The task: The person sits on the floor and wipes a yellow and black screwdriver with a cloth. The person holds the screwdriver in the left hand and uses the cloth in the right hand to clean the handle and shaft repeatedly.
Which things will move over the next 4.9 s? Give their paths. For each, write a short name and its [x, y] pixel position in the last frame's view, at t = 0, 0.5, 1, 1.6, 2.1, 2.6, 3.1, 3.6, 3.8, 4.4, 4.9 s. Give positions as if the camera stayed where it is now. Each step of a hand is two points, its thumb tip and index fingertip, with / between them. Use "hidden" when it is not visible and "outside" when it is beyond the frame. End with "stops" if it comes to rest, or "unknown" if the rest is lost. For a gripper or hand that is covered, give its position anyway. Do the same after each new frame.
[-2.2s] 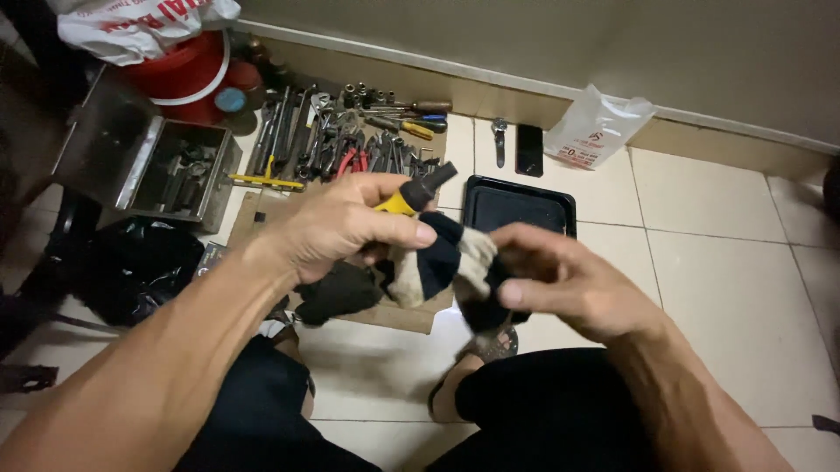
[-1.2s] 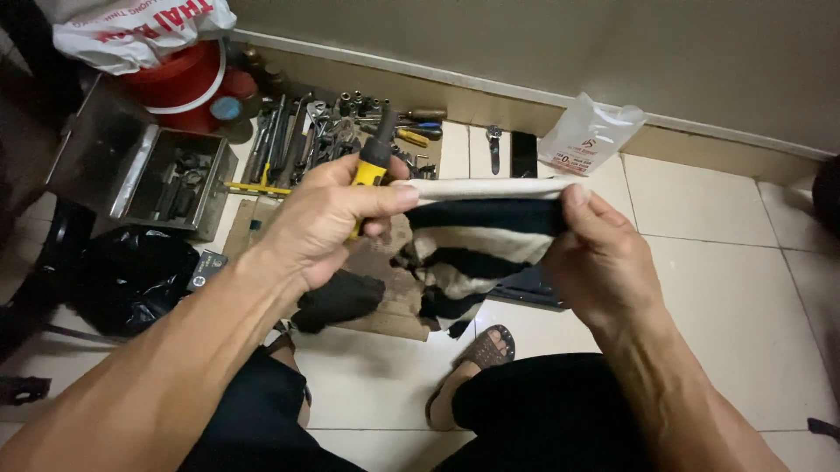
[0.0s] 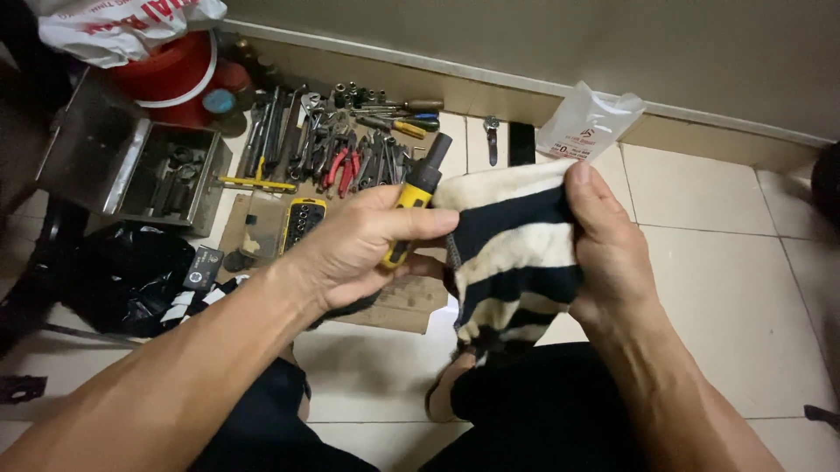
yellow and black screwdriver: [415, 197] [413, 192] [413, 190] [392, 179] [408, 202] [428, 250] [457, 263] [445, 272] [452, 262] [425, 224] [436, 199]
black and white striped cloth: [512, 249] [492, 225] [464, 244] [487, 238] [512, 238] [463, 227] [506, 288] [507, 276] [499, 289] [502, 223] [472, 225]
left hand: [452, 225]/[454, 208] [443, 190]/[457, 200] [456, 214]/[452, 204] [436, 201]/[434, 190] [448, 232]/[441, 214] [451, 290]/[460, 272] [449, 246]/[453, 237] [475, 289]/[462, 301] [465, 285]/[438, 259] [444, 227]/[434, 214] [441, 207]/[451, 178]
right hand: [574, 166]/[536, 162] [518, 212]/[534, 151] [483, 263]/[468, 232] [527, 213]/[527, 202] [551, 199]/[555, 182] [466, 287]/[476, 256] [483, 242]/[495, 241] [494, 262]/[514, 260] [483, 233]/[489, 237] [547, 192]/[535, 185] [476, 262]/[491, 230]

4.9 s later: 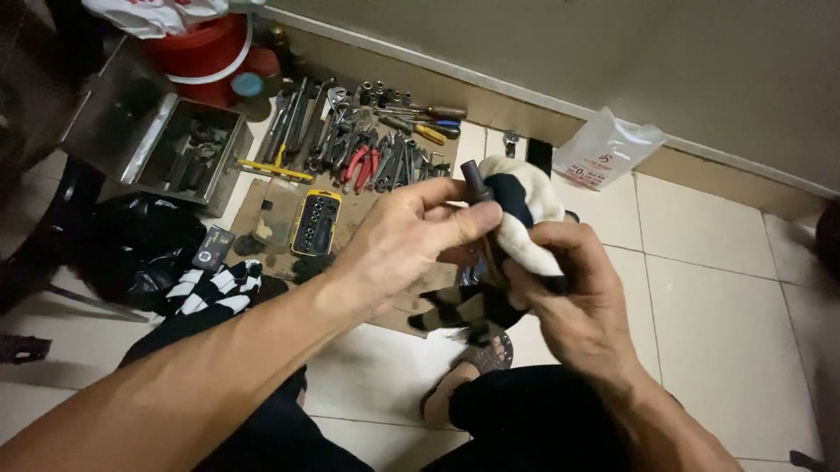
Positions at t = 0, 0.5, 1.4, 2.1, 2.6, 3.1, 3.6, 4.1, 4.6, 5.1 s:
yellow and black screwdriver: [483, 207] [500, 221] [502, 216] [530, 218] [503, 226] [529, 220] [524, 233] [493, 232] [507, 250] [513, 240]
black and white striped cloth: [512, 236] [538, 275] [541, 258] [575, 245] [545, 257] [567, 236] [571, 239] [528, 234] [537, 263] [559, 259]
left hand: [495, 215]/[496, 188] [511, 240]/[521, 219] [515, 234]/[523, 212] [515, 218]/[524, 193] [518, 236]/[528, 236] [507, 228]/[521, 196] [503, 230]/[518, 247] [494, 239]/[506, 256] [500, 261]/[521, 264] [492, 247]/[511, 226]
right hand: [511, 273]/[531, 243] [521, 256]/[534, 241] [525, 247]/[550, 245] [568, 233]/[583, 208] [533, 252]/[544, 234] [582, 227]/[572, 222] [552, 242]/[551, 213] [506, 261]/[510, 201] [523, 248]/[519, 245] [584, 250]/[548, 193]

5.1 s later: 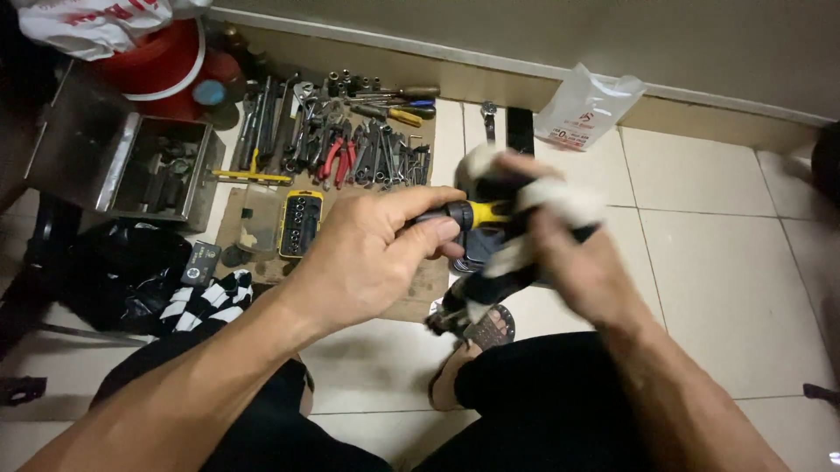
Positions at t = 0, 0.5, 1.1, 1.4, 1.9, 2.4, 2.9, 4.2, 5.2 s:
yellow and black screwdriver: [472, 215] [464, 223] [450, 231] [466, 237] [458, 217] [457, 240] [457, 203] [456, 172] [461, 191]
black and white striped cloth: [518, 229] [504, 252] [488, 256] [489, 261] [506, 234] [487, 264] [544, 204] [536, 210] [508, 247]
left hand: [450, 226]/[470, 201] [451, 236]/[467, 204] [449, 237]/[456, 236] [464, 242]/[463, 247] [438, 231]/[451, 216] [449, 249]/[453, 248] [439, 216]/[448, 202] [430, 165]/[460, 169] [453, 176]/[472, 203]
right hand: [538, 216]/[502, 161] [477, 227]/[474, 203] [467, 264]/[474, 242] [494, 197]/[486, 200] [503, 211]/[499, 189] [468, 252]/[497, 243] [591, 170]/[556, 167] [549, 200]/[533, 164] [529, 171]/[503, 192]

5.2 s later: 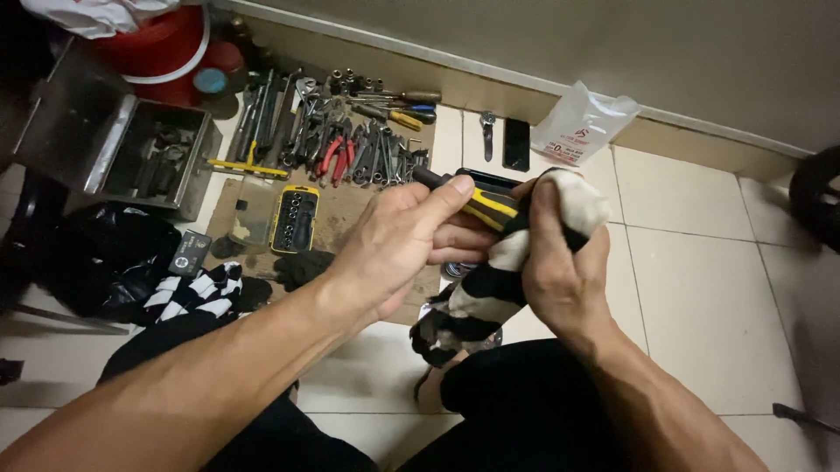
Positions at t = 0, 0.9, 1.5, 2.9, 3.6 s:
yellow and black screwdriver: [475, 198] [432, 176] [463, 208] [463, 273] [327, 158]
black and white striped cloth: [518, 256] [539, 221] [558, 210] [515, 259] [587, 266]
left hand: [469, 183]/[484, 210] [420, 137]/[453, 147] [480, 220]/[468, 159] [474, 282]/[453, 265] [320, 160]/[344, 159]
right hand: [545, 183]/[515, 202] [618, 165]/[551, 146] [641, 166]/[595, 117] [501, 215]/[508, 242] [565, 194]/[584, 190]

